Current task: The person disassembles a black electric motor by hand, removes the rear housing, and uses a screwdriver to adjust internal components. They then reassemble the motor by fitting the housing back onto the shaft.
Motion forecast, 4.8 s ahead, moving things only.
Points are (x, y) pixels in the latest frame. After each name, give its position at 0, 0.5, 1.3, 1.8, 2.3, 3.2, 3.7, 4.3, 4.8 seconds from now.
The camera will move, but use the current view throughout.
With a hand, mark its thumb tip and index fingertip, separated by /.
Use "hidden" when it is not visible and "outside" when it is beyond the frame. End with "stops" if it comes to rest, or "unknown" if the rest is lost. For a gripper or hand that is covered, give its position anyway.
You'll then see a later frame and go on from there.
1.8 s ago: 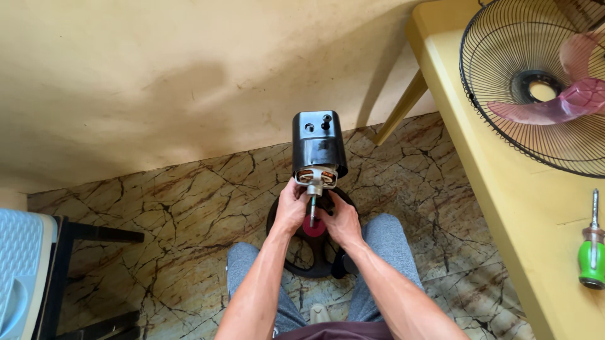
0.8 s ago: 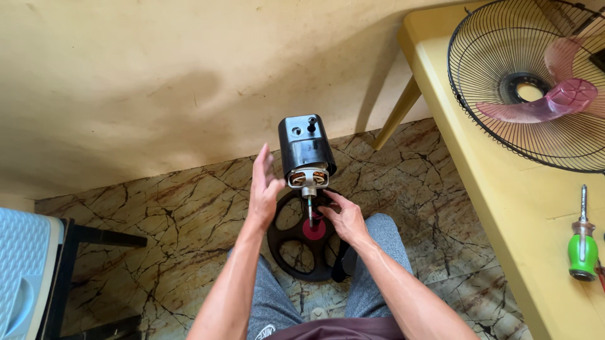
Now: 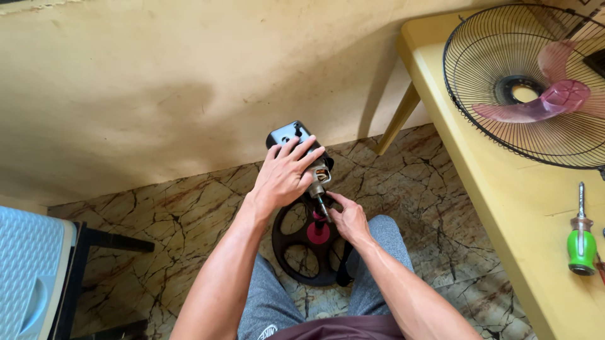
black fan motor on pedestal stand: (302, 158) (295, 162) stops
left hand: (309, 176)/(321, 146) (320, 195)/(308, 143) (317, 191)/(300, 142) (316, 189)/(298, 145) (317, 188)/(299, 148) (317, 182)/(304, 145) (301, 182)/(304, 156) (299, 197)/(294, 192) (297, 193)/(301, 192)
right hand: (330, 211)/(330, 193) (326, 210)/(329, 194) (330, 203)/(332, 194) (330, 204)/(331, 194) (337, 200)/(335, 199) (337, 196)/(333, 195) (340, 195)/(337, 196) (337, 194)/(334, 196) (335, 195)/(332, 199)

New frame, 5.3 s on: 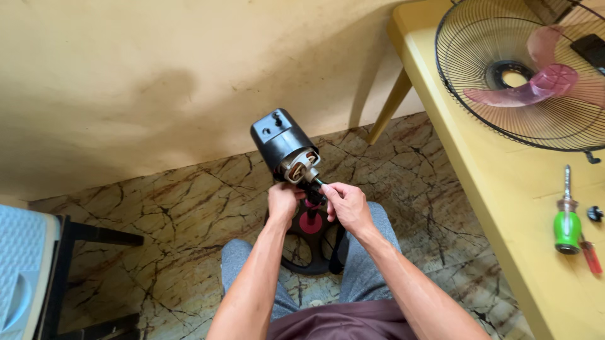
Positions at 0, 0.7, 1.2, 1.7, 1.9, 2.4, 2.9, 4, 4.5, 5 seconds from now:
black fan motor on pedestal stand: (286, 148) (289, 148) (288, 150) (290, 148) (290, 149) (290, 149) (290, 152) (292, 161) stops
left hand: (293, 184)/(301, 184) (294, 169)/(291, 142) (294, 174)/(289, 146) (291, 168)/(284, 140) (278, 144)/(252, 120) (280, 138)/(259, 136) (287, 150)/(252, 145) (257, 180)/(260, 178) (298, 221)/(301, 221) (381, 235)/(381, 237)
right hand: (324, 187)/(320, 195) (326, 193)/(321, 197) (326, 192)/(328, 195) (323, 190)/(319, 204) (324, 193)/(318, 202) (315, 197)/(312, 196) (320, 193)/(318, 193) (343, 199)/(333, 205) (342, 219)/(343, 230) (406, 230)/(404, 229)

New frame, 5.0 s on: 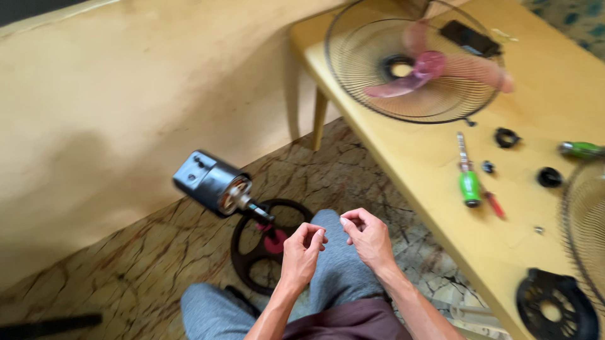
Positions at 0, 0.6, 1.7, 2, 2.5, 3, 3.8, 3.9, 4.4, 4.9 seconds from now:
small black control knob: (488, 167) (488, 167) (475, 188) (364, 207) (238, 203) (210, 174) (214, 170) (212, 170) (205, 171) (206, 172)
left hand: (322, 233)/(323, 234) (428, 234)/(435, 202) (409, 230)/(407, 202) (333, 218)/(330, 200) (243, 218)/(228, 197) (194, 179)/(193, 175) (205, 170)/(207, 171) stops
right hand: (343, 221)/(343, 220) (474, 203)/(474, 196) (469, 198)/(481, 192) (365, 210)/(367, 201) (246, 204)/(247, 201) (209, 172)/(212, 168) (216, 161)/(216, 158) (213, 162)/(215, 158) (204, 166)/(206, 162) (207, 170)/(205, 168)

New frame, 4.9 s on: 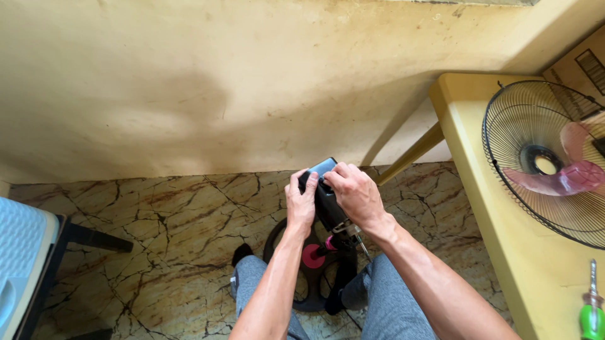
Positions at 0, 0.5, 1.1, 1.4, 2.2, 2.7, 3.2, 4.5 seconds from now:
left hand: (313, 175)/(308, 171) (310, 177)/(304, 171) (310, 177)/(304, 177) (310, 178)/(304, 177) (315, 188)/(298, 179) (308, 185)/(292, 177) (317, 186)/(321, 177) (326, 189)/(304, 178)
right hand: (329, 180)/(326, 177) (324, 181)/(328, 178) (321, 179)/(330, 178) (324, 181)/(322, 176) (359, 211)/(361, 195) (357, 210)/(366, 193) (340, 207)/(365, 194) (356, 214)/(365, 193)

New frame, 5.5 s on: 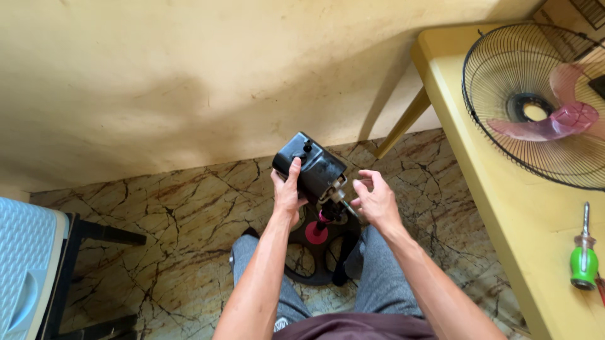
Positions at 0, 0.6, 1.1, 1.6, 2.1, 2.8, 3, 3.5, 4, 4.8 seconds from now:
black fan motor on pedestal stand: (310, 170) (307, 170) (306, 170) (304, 167) (307, 168) (312, 164) (315, 165) (314, 158) (318, 148) (324, 142)
small black control knob: (297, 159) (294, 160) (290, 161) (290, 156) (294, 158) (301, 151) (306, 152) (305, 140) (310, 129) (316, 114)
left hand: (296, 161)/(282, 162) (293, 177)/(294, 174) (289, 182)/(294, 178) (293, 181)/(297, 175) (285, 184)/(313, 179) (288, 178)/(319, 177) (291, 179)/(319, 176) (288, 169)/(325, 172) (292, 161)/(323, 166) (289, 153)/(324, 172)
right hand: (355, 180)/(360, 171) (350, 207)/(343, 212) (364, 198)/(352, 203) (341, 212)/(343, 198) (333, 213)/(333, 199) (328, 210)/(335, 196) (325, 214)/(331, 201) (328, 213)/(333, 202) (328, 215)/(333, 191) (316, 218)/(326, 185)

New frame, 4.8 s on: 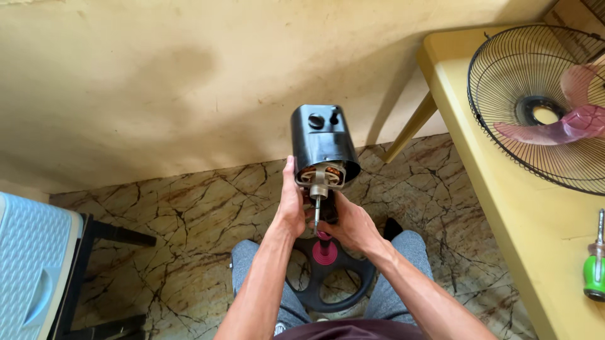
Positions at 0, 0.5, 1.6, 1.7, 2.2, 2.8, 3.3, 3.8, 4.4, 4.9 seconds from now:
black fan motor on pedestal stand: (324, 148) (354, 175) (318, 181) (322, 186) (366, 186) (353, 184) (329, 197) (325, 191) (308, 197) (299, 200)
small black control knob: (316, 121) (363, 153) (329, 157) (334, 163) (384, 171) (363, 162) (334, 176) (328, 170) (312, 175) (301, 177)
left hand: (288, 160)/(324, 179) (318, 169)/(339, 191) (278, 172)/(291, 198) (281, 174)/(290, 196) (328, 180)/(331, 192) (315, 180)/(335, 199) (287, 196)/(312, 218) (283, 197)/(312, 213) (266, 203)/(295, 222) (257, 209)/(288, 224)
right hand: (316, 225)/(326, 192) (311, 234)/(330, 212) (262, 238)/(282, 220) (263, 237)/(282, 221) (307, 228)/(309, 220) (312, 236)/(328, 215) (290, 255)/(309, 233) (289, 251)/(304, 230) (273, 260)/(290, 237) (269, 265)/(291, 243)

